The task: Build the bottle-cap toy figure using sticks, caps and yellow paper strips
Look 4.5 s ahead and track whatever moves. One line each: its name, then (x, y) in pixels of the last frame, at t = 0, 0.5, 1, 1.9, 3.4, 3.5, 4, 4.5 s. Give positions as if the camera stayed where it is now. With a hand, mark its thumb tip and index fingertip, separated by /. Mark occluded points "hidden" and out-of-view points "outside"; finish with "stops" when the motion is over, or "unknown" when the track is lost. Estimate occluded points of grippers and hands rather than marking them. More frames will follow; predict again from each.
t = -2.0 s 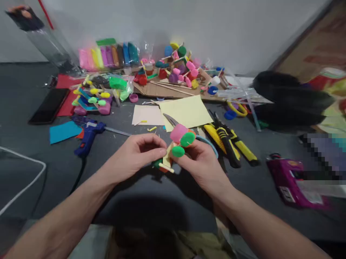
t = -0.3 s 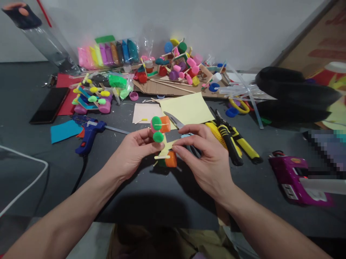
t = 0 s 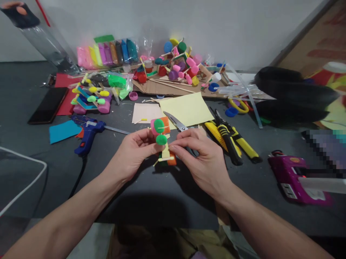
bottle-cap toy figure with sticks: (164, 142) (165, 146) (173, 143) (174, 142) (167, 146) (168, 146) (168, 146) (170, 144)
yellow paper strip: (167, 149) (166, 153) (161, 147) (153, 136) (149, 139) (148, 140) (149, 141) (146, 163)
left hand: (170, 148)/(165, 137) (172, 149)/(166, 141) (158, 136)/(154, 151) (170, 146)/(167, 146) (168, 150)/(162, 154) (167, 150)/(166, 150) (165, 146)/(160, 153) (164, 145)/(164, 146)

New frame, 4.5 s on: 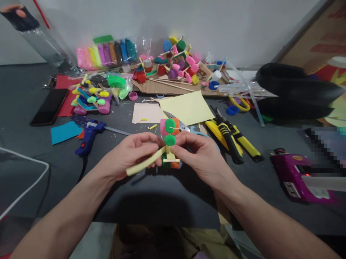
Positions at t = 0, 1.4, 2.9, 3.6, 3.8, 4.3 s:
bottle-cap toy figure with sticks: (170, 143) (166, 145) (166, 150) (162, 147) (161, 147) (163, 150)
yellow paper strip: (146, 163) (169, 154) (168, 153) (166, 151) (166, 151) (166, 154)
left hand: (163, 144)/(164, 146) (170, 150)/(167, 151) (171, 156)/(169, 147) (169, 155)/(164, 143) stops
right hand: (169, 145)/(174, 153) (167, 146)/(171, 156) (172, 152)/(177, 159) (169, 151)/(166, 152) (171, 151)/(166, 151) (173, 154)/(168, 156)

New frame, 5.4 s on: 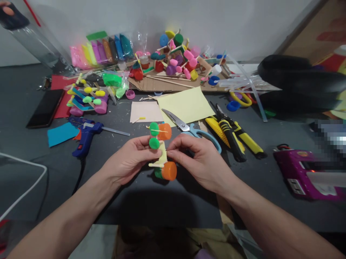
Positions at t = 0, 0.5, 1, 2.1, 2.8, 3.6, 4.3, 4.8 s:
left hand: (168, 154)/(164, 147) (167, 148)/(162, 142) (165, 146)/(161, 137) (168, 150)/(163, 142) (167, 152)/(173, 151) (166, 151)/(157, 157) stops
right hand: (167, 151)/(168, 156) (169, 147)/(170, 157) (165, 150)/(171, 156) (164, 148)/(166, 156) (166, 152)/(170, 158) (161, 155)/(166, 158) (164, 153)/(170, 158) (164, 155)/(171, 159)

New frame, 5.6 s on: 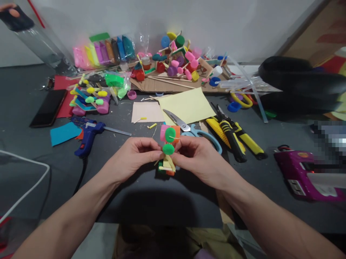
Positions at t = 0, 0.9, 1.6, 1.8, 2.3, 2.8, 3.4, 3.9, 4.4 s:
bottle-cap toy figure with sticks: (169, 150) (163, 146) (163, 143) (163, 144) (165, 146) (171, 146) stops
yellow paper strip: (171, 162) (167, 152) (168, 148) (166, 151) (166, 156) (166, 149) (167, 154) (168, 152) (167, 151)
left hand: (167, 154)/(165, 153) (168, 150)/(164, 151) (166, 147)/(163, 147) (166, 147)/(163, 149) (169, 150)/(162, 153) (164, 146)/(168, 148) (163, 152)/(159, 158) (166, 149)/(164, 154) (166, 147)/(165, 153)
right hand: (163, 157)/(172, 159) (166, 147)/(171, 158) (173, 144)/(175, 152) (170, 147)/(169, 153) (166, 147)/(168, 154) (168, 151)/(171, 152) (166, 153)/(173, 155) (168, 149)/(175, 154) (166, 150)/(171, 153)

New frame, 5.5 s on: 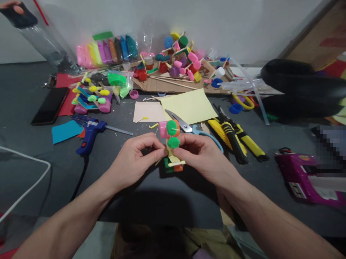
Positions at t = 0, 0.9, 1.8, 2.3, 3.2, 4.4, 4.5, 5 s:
bottle-cap toy figure with sticks: (172, 147) (175, 144) (210, 135) (216, 138) (193, 136) (165, 154) (166, 156) (173, 150)
yellow paper strip: (170, 153) (168, 148) (203, 136) (210, 132) (187, 135) (166, 161) (167, 163) (186, 133)
left hand: (167, 149)/(162, 159) (163, 145)/(163, 154) (224, 156)/(207, 136) (227, 149)/(197, 133) (194, 146)/(178, 126) (161, 152)/(158, 140) (163, 155)/(161, 143) (166, 137)/(168, 137)
right hand: (168, 151)/(172, 153) (170, 148)/(173, 149) (204, 138)/(197, 128) (208, 137)/(199, 119) (186, 141)/(183, 131) (179, 152)/(163, 137) (174, 159)/(158, 148) (168, 139)/(173, 148)

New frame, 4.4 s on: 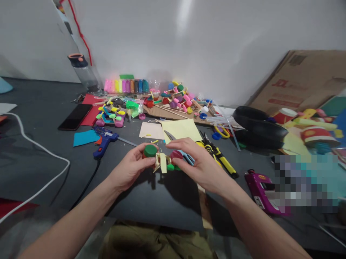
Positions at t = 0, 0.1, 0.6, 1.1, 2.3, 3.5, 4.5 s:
bottle-cap toy figure with sticks: (163, 158) (164, 160) (168, 157) (170, 151) (162, 154) (160, 153) (160, 152)
yellow paper strip: (163, 163) (164, 164) (177, 147) (181, 145) (177, 148) (173, 152) (164, 145)
left hand: (161, 157)/(159, 149) (162, 158)/(161, 151) (165, 147)/(166, 149) (168, 154)/(170, 150) (165, 151)/(167, 151) (166, 152)/(158, 152) (163, 150)/(160, 147)
right hand: (172, 158)/(163, 147) (169, 162)/(159, 154) (166, 149)/(169, 156) (167, 147)/(172, 152) (167, 148)/(168, 154) (165, 150)/(166, 155) (165, 156)/(157, 151)

